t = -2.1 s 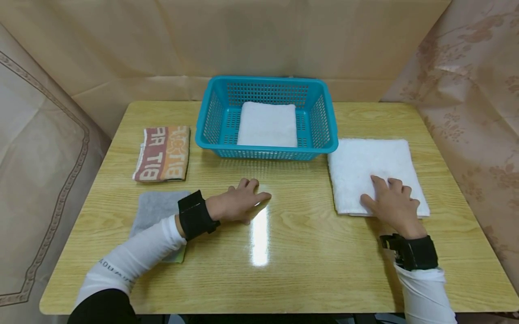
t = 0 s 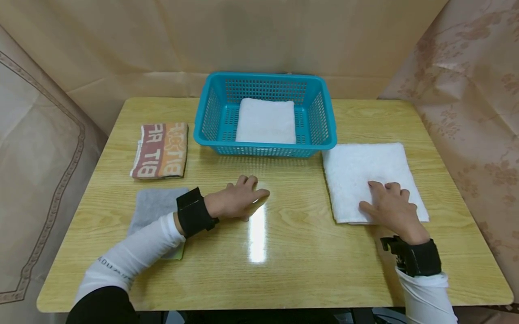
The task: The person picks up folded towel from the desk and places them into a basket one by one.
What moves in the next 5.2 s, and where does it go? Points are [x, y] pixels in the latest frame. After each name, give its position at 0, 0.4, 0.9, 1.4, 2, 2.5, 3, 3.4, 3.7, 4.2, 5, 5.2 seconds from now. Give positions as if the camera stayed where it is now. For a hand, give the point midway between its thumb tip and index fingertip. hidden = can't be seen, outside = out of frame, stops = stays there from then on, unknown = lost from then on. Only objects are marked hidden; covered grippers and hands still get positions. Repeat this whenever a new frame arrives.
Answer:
large folded white towel: [373, 182] [372, 183] [372, 185] [372, 188] [372, 192] [369, 197] [365, 199] [360, 201] [359, 202] [354, 203] [348, 203] [347, 203]
right hand: [367, 193] [366, 194] [365, 197] [364, 194] [363, 198] [367, 203] [367, 207] [364, 210] [362, 211] [356, 212] [349, 212] [348, 211]

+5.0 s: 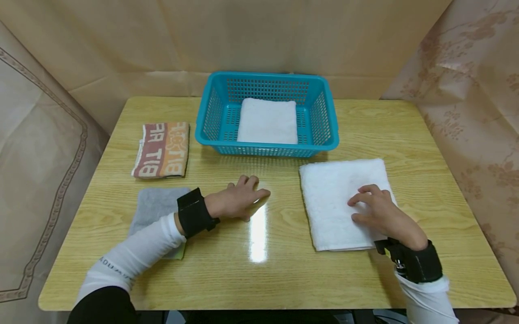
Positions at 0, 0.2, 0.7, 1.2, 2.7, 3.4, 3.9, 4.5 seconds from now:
large folded white towel: [349, 203] [348, 203] [343, 203] [340, 204] [326, 202] [317, 198] [313, 199] [309, 200]
right hand: [351, 213] [349, 212] [345, 212] [343, 212] [329, 210] [320, 206] [317, 206] [311, 206]

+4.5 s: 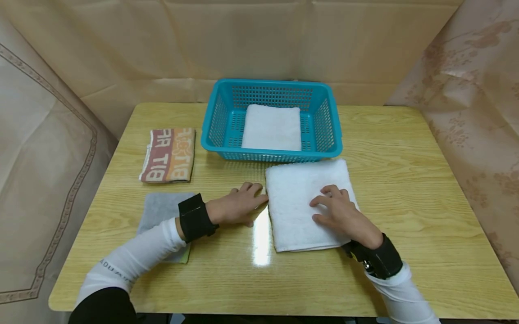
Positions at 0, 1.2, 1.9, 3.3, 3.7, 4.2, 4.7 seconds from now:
large folded white towel: [312, 205] [301, 207] stops
left hand: [262, 213] [260, 211] [267, 207] [275, 199] [275, 199] [275, 202] [273, 206]
right hand: [314, 212] [303, 216] [300, 217] [330, 196] [329, 191] [317, 200] [316, 203]

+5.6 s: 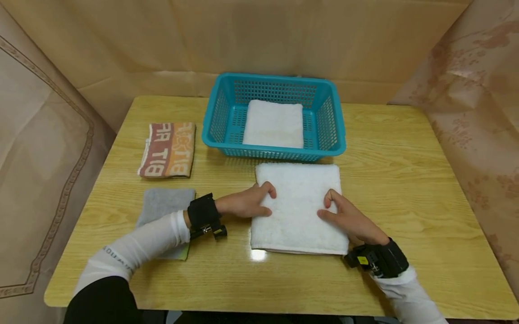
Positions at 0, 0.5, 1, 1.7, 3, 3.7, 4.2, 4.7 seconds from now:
large folded white towel: [298, 207] [297, 210] [294, 214] [292, 215] [294, 205] [293, 200] [291, 194] [291, 185]
left hand: [274, 205] [270, 208] [266, 210] [262, 210] [257, 201] [255, 196] [255, 188] [255, 180]
right hand: [323, 210] [322, 214] [320, 217] [321, 218] [326, 210] [325, 206] [324, 201] [322, 191]

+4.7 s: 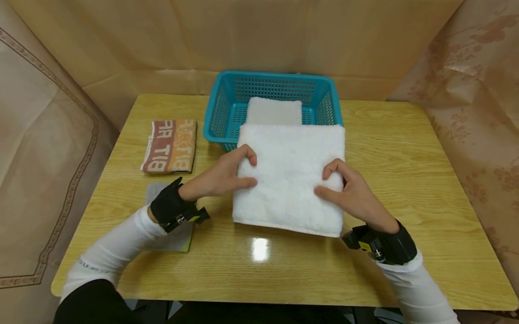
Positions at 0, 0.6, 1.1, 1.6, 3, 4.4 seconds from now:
large folded white towel: [289, 178] [287, 166] [286, 162] [288, 158] [284, 140] [285, 129]
left hand: [255, 174] [257, 163] [258, 160] [259, 155] [259, 138] [261, 122]
right hand: [320, 184] [311, 172] [308, 165] [309, 158] [302, 140] [311, 118]

